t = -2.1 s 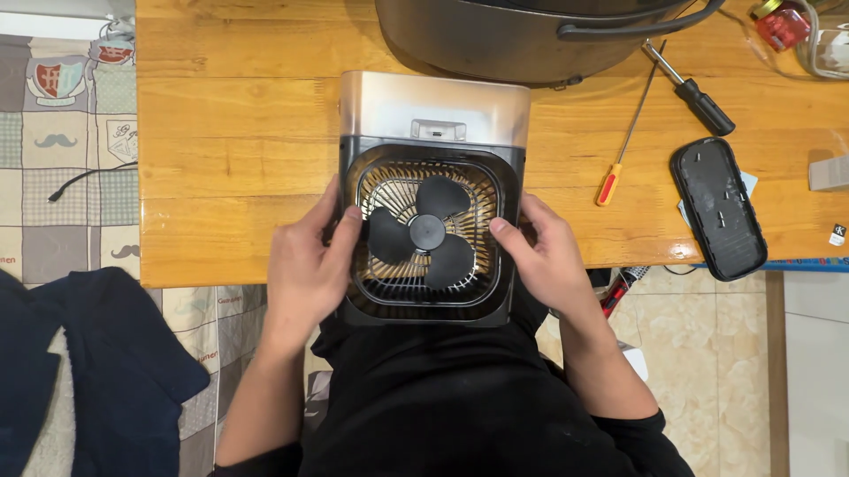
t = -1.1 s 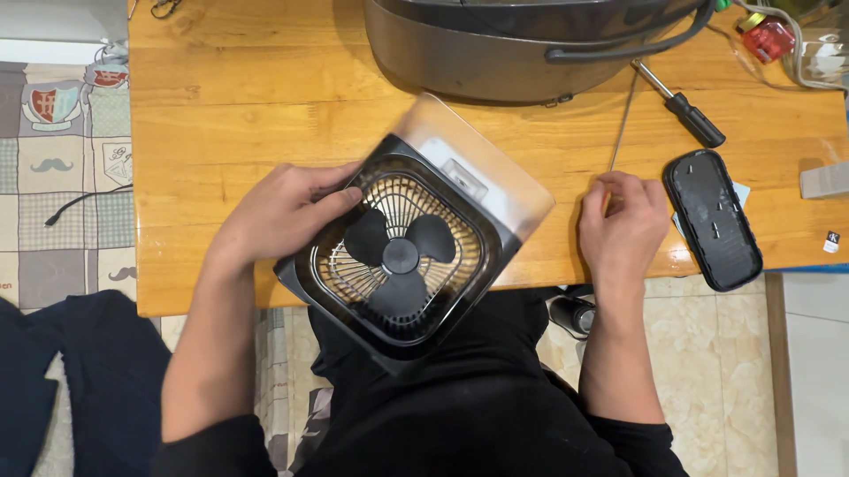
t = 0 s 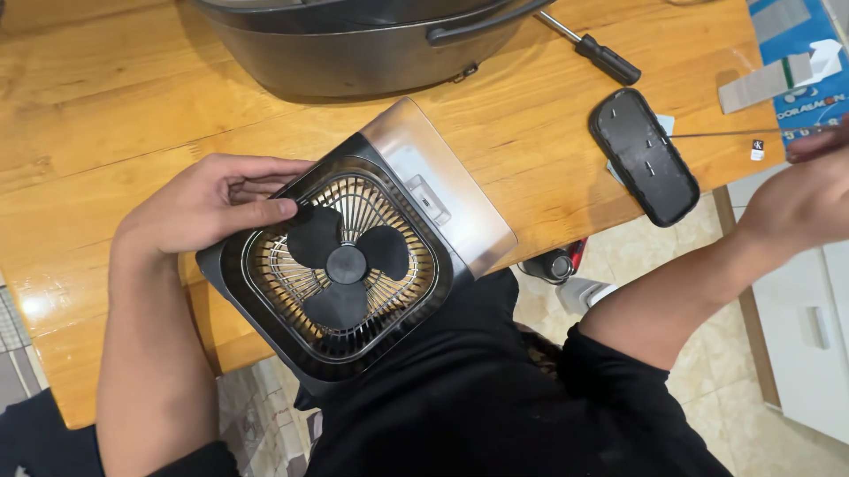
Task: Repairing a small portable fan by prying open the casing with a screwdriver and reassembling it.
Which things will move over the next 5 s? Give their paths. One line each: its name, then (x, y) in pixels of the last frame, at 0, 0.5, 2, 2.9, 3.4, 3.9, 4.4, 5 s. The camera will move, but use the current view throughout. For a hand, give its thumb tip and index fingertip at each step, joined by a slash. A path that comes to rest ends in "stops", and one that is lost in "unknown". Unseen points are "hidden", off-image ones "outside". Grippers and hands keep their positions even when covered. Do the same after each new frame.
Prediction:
black portable fan with translucent tank: (361, 252) (363, 253) (362, 254) (363, 252) (363, 253) (366, 252) (385, 258) (387, 257)
long screwdriver with red and yellow handle: (789, 133) (812, 154) hidden outside outside (642, 14) (558, 63) (524, 56)
left hand: (292, 216)/(320, 172) (296, 217)/(320, 170) (299, 219)/(318, 172) (299, 213)/(324, 174) (299, 216)/(319, 174) (331, 196)/(354, 145) (357, 200)/(381, 149) (358, 201)/(383, 150)
right hand: outside/(813, 138) (783, 161)/(797, 181) unknown

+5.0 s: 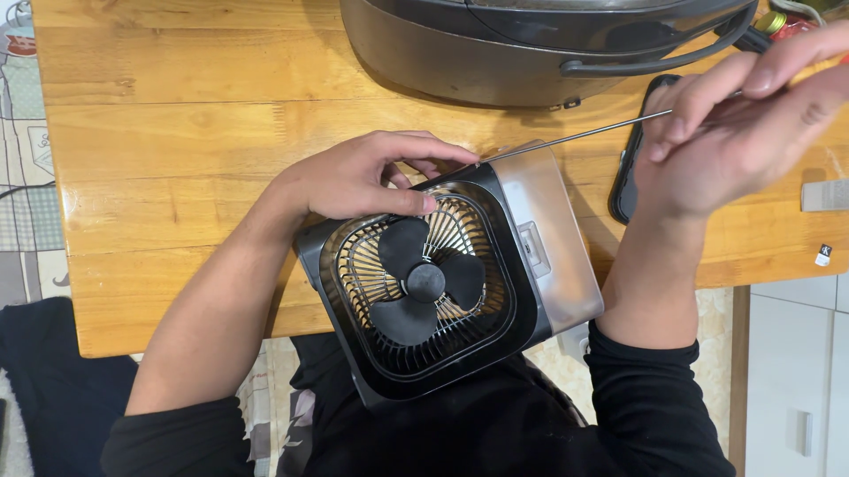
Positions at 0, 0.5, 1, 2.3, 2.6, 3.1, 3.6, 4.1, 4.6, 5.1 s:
black portable fan with translucent tank: (448, 270) (447, 271) (449, 270) (444, 255) (467, 258) (479, 263) (480, 262) (480, 262) (482, 264) (423, 238)
long screwdriver with red and yellow handle: (670, 113) (691, 113) (801, 98) (804, 97) (807, 112) (658, 107) (634, 109) (632, 106) (810, 113) (784, 100)
left hand: (436, 207)/(473, 162) (437, 205)/(477, 163) (439, 206)/(456, 166) (399, 152)/(401, 143) (414, 132)/(419, 130) (426, 171)/(453, 175) (427, 171)/(455, 175) (427, 173)/(457, 174) (406, 208)/(445, 173) (330, 168)/(367, 128)
right hand: (844, 92)/(750, 80) outside/(782, 95) outside/(834, 103) outside outside/(844, 161) outside/(744, 67) (814, 71)/(709, 69) (809, 64)/(709, 63) outside outside

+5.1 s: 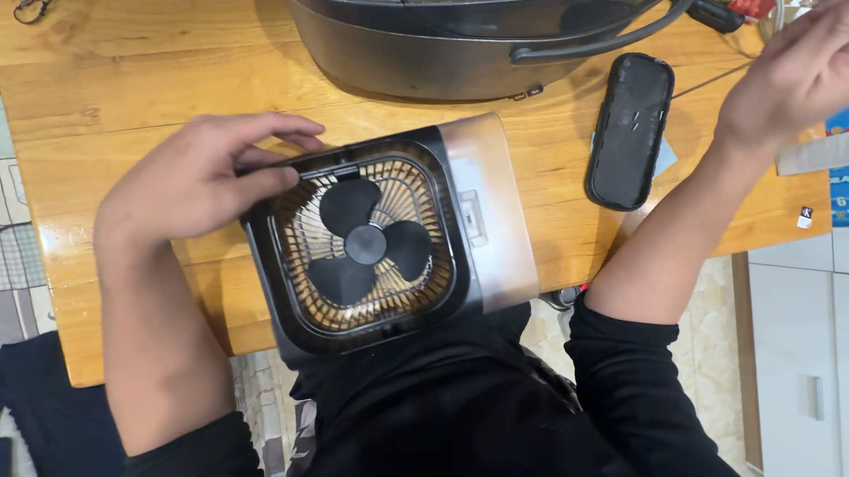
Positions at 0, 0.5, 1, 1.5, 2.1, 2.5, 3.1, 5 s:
black portable fan with translucent tank: (391, 238) (354, 221) (335, 225) (335, 224) (336, 224) (333, 227) (319, 224) (310, 242)
long screwdriver with red and yellow handle: (740, 68) (744, 63) (768, 81) (695, 59) (684, 61) (714, 83) (616, 183) (763, 82)
left hand: (291, 178)/(324, 135) (242, 160)/(266, 102) (260, 162)/(270, 128) (277, 133)/(287, 130) (279, 132)/(291, 129) (277, 177)/(300, 179) (400, 312)/(386, 303) (412, 304)/(402, 294)
right hand: outside/(814, 61) outside/(805, 52) (782, 98)/(822, 114) (806, 11)/(746, 33) (808, 16)/(742, 20) (763, 53)/(742, 92) (727, 120)/(690, 142) (818, 64)/(799, 81)

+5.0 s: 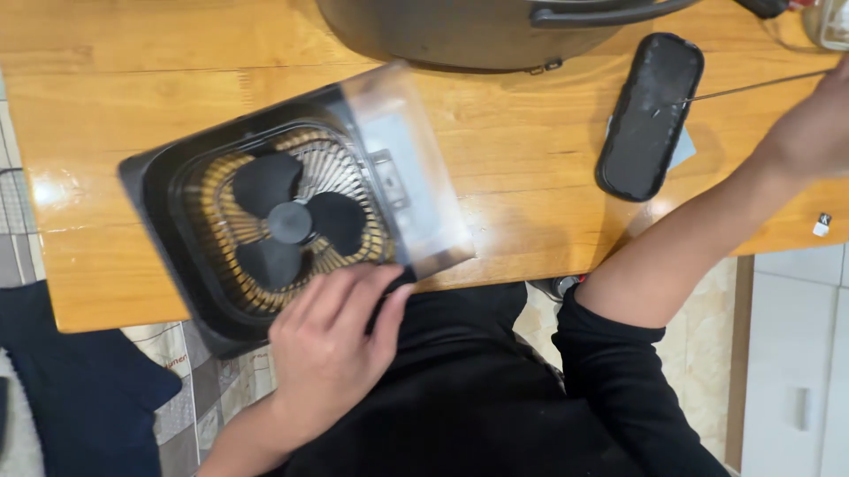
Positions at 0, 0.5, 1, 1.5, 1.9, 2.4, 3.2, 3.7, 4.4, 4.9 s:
black portable fan with translucent tank: (302, 209) (218, 162) (232, 153) (296, 153) stops
long screwdriver with red and yellow handle: (803, 77) (777, 63) (783, 57) (799, 66) (700, 99) (627, 122) (617, 119) (621, 124) (619, 133) (645, 133)
left hand: (405, 282)/(395, 271) (351, 215)/(331, 187) (307, 272)/(300, 256) (399, 285)/(405, 271) (384, 263)/(395, 233) (392, 252)/(387, 205) (391, 258)/(398, 204) (392, 254)/(384, 207) (394, 257)/(399, 202) (390, 255)/(399, 199)
right hand: outside/(843, 79) outside/(847, 62) (837, 42)/(816, 67) (840, 74)/(829, 95) outside/(797, 64) (752, 115)/(649, 98) (737, 111)/(634, 98) (745, 118)/(640, 99) (742, 130)/(639, 111) (778, 142)/(672, 116)

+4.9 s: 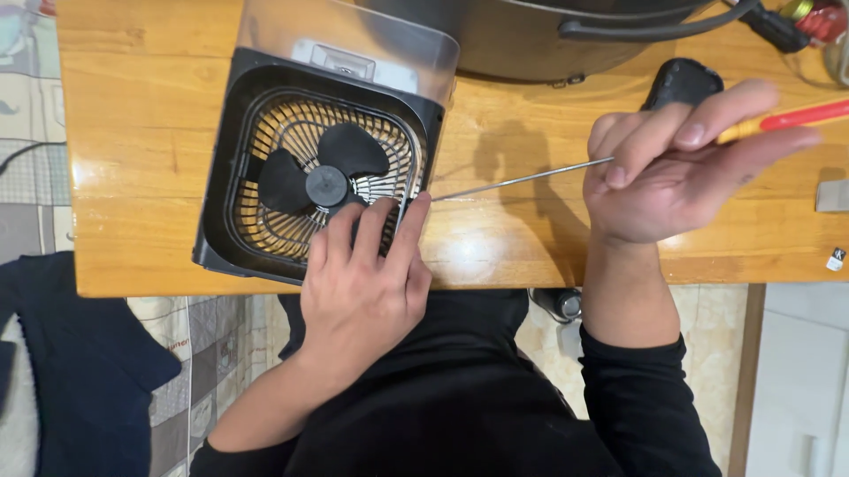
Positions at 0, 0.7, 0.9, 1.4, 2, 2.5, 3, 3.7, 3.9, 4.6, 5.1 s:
black portable fan with translucent tank: (328, 146) (329, 147) (329, 148) (328, 147) (326, 148) (325, 147) (318, 162) (270, 152) stops
long screwdriver with red and yellow handle: (666, 148) (642, 147) (652, 146) (638, 140) (648, 149) (830, 128) (817, 106) (828, 113) (822, 117) (597, 169) (580, 174)
left hand: (406, 253)/(420, 198) (414, 252)/(409, 198) (413, 253)/(409, 198) (408, 252)/(418, 207) (407, 257)/(422, 207) (409, 258)/(414, 206) (407, 247)/(413, 204) (384, 258)/(365, 245) (389, 278)/(365, 265) (402, 266)/(375, 246) (402, 265)/(374, 245)
right hand: (795, 163)/(693, 134) (763, 150)/(665, 127) (778, 152)/(675, 126) (757, 146)/(659, 123) (771, 155)/(673, 132) outside/(842, 177) outside/(835, 120) outside/(845, 150) outside (706, 154)/(611, 152) (686, 159)/(595, 159)

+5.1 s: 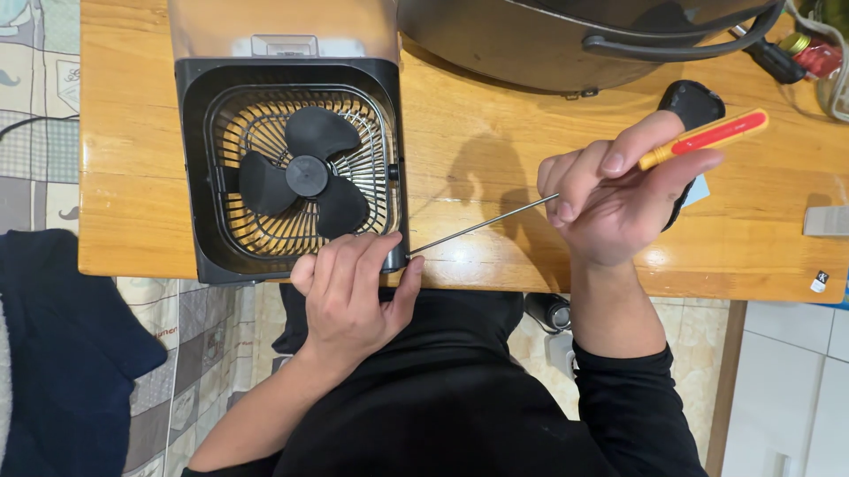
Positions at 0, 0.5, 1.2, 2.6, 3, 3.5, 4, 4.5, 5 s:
black portable fan with translucent tank: (292, 136) (299, 144) (269, 102) (259, 82) stops
long screwdriver with red and yellow handle: (604, 178) (615, 210) (676, 63) (500, 81) (490, 78) (489, 70) (495, 67) (488, 19) (507, 38)
left hand: (418, 258)/(392, 236) (430, 257)/(410, 246) (438, 181)/(419, 131) (423, 177)/(431, 147) (426, 180)/(433, 147) (440, 137)/(439, 135) (440, 137)/(432, 135) (439, 129)/(435, 142) (439, 135)/(440, 143)
right hand: (709, 168)/(619, 164) (657, 228)/(563, 219) (643, 46)/(669, 14) (461, 84)/(487, 14) (436, 90)/(475, 92) (427, 104)/(461, 87) (426, 102)/(460, 86) (481, 108)/outside (468, 54)/outside

